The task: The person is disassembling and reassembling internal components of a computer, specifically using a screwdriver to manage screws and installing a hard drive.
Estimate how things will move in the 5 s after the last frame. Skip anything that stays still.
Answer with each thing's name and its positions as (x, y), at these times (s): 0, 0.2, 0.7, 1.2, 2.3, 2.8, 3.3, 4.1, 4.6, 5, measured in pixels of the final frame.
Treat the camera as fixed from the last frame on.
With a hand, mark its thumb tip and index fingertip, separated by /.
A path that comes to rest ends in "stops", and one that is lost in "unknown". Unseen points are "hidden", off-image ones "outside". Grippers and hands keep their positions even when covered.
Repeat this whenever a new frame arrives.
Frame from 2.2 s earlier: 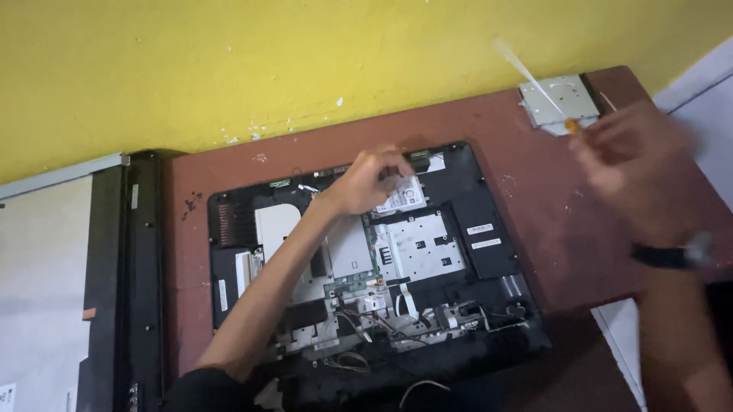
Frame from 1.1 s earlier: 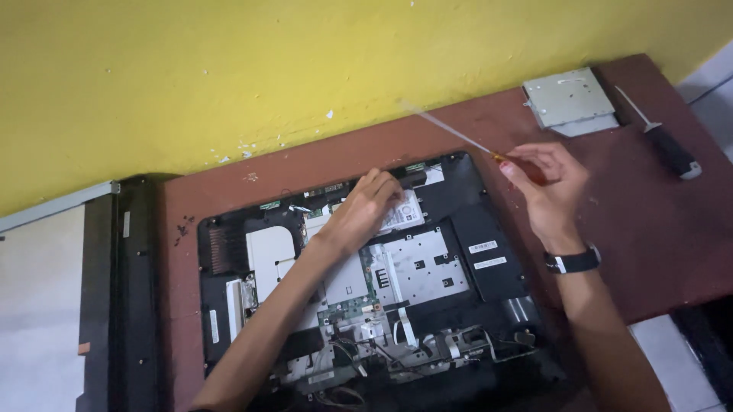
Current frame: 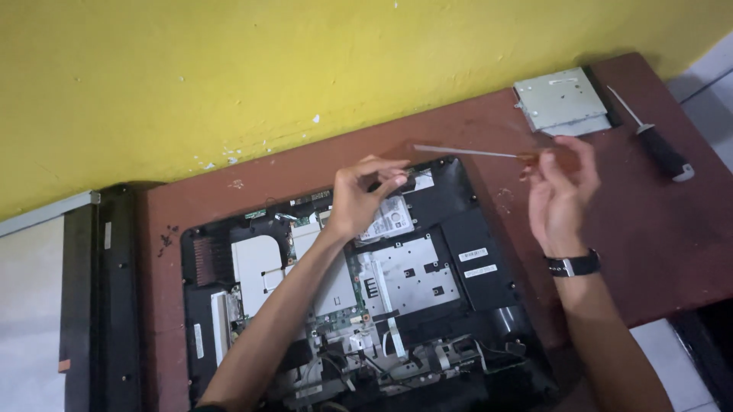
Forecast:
orange-handled screwdriver: (504, 156) (518, 161) (508, 167) (510, 170) (512, 173) (498, 161) (444, 166) (433, 172) (411, 187) (408, 191)
left hand: (409, 181)/(407, 165) (403, 184)/(401, 175) (407, 185)/(403, 176) (408, 188)/(405, 178) (415, 198)/(413, 190) (421, 214)/(427, 196) (425, 220)/(426, 212) stops
right hand: (542, 154)/(558, 141) (555, 156)/(573, 148) (546, 162)/(567, 153) (544, 165)/(565, 155) (537, 164)/(580, 137) (497, 155)/(547, 85) (433, 166)/(449, 103) (432, 170)/(436, 111) (415, 182)/(411, 142) (417, 181)/(409, 150)

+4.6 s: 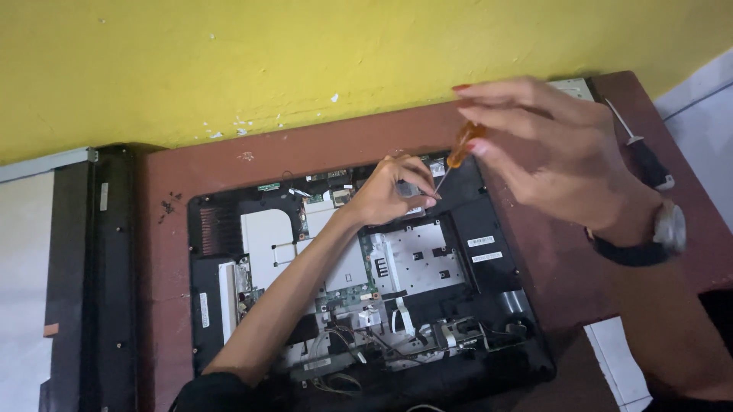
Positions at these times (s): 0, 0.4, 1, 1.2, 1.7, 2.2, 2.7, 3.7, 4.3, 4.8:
orange-handled screwdriver: (456, 159) (454, 162) (451, 160) (452, 161) (458, 160) (461, 163) (461, 166) (471, 155) stops
right hand: (457, 155)/(465, 114) (460, 154)/(464, 121) (454, 143)/(458, 118) (457, 147)/(459, 119) (461, 135)/(469, 115) (465, 142)/(475, 122) (461, 148)/(487, 133) (488, 145)/(497, 129) (479, 133)/(487, 124) (477, 143)/(482, 123)

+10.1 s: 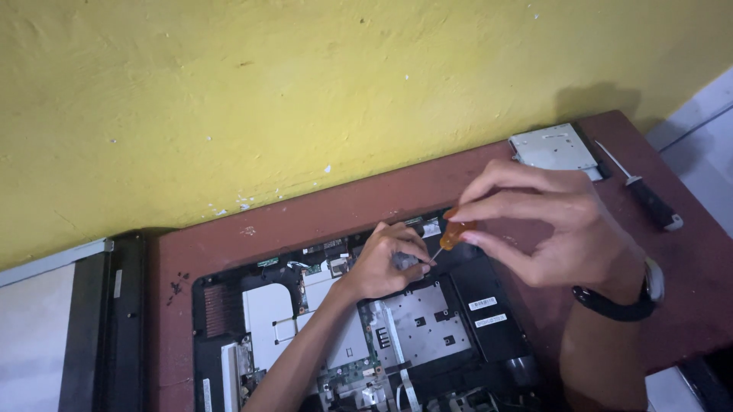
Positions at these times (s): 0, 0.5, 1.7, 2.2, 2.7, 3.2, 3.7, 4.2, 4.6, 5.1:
orange-handled screwdriver: (448, 240) (447, 241) (448, 241) (449, 248) (450, 242) (450, 245) (453, 241) (444, 240) (452, 244) (466, 247)
right hand: (461, 234)/(451, 221) (461, 234)/(451, 220) (460, 240)/(452, 224) (459, 252)/(454, 231) (462, 242)/(453, 227) (458, 242)/(455, 234) (452, 247)/(465, 221) (467, 230)/(462, 232) (459, 244)/(458, 229) (462, 247)/(496, 233)

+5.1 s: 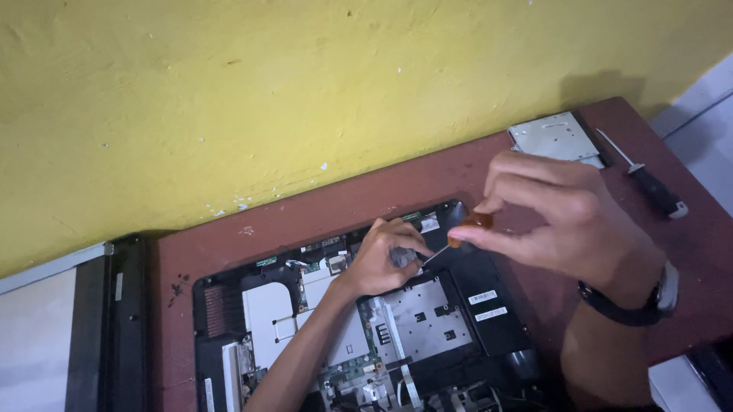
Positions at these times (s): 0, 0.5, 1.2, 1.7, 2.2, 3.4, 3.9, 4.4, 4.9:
orange-handled screwdriver: (457, 238) (600, 233) (559, 242) (559, 242) (559, 242) (615, 231) (619, 242) stops
silver optical drive with black bezel: (557, 140) (557, 140) (557, 140) (557, 140) (557, 140) (557, 140) (550, 149) (560, 137) (553, 281)
left hand: (418, 265)/(432, 257) (421, 265)/(432, 258) (426, 268)/(428, 263) (423, 270)/(423, 263) (412, 229)/(417, 224) (408, 224)/(410, 227) (406, 227)/(407, 233) (403, 224)/(404, 230) (406, 216)/(407, 221)
right hand: (452, 238)/(486, 222) (633, 260)/(655, 263) (571, 156)/(577, 143) (553, 137)/(551, 125) (414, 227)/(414, 211) (619, 234)/(611, 231) (540, 155)/(586, 141) (589, 130)/(605, 110) (579, 270)/(584, 239)

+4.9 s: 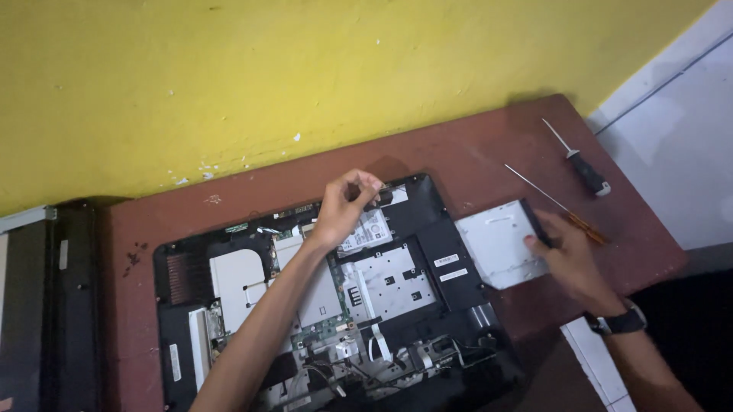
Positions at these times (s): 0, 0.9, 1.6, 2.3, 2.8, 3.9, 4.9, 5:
silver optical drive with black bezel: (505, 243) (438, 269) (422, 274) (403, 282) (403, 282) (397, 283) (381, 288) (382, 288)
right hand: (526, 237)/(530, 211) (480, 258)/(478, 230) (478, 262)/(465, 238) (395, 240)/(395, 246) (383, 242)/(381, 248) (450, 271)/(462, 223) (365, 331)/(335, 274) (364, 333)/(335, 276)

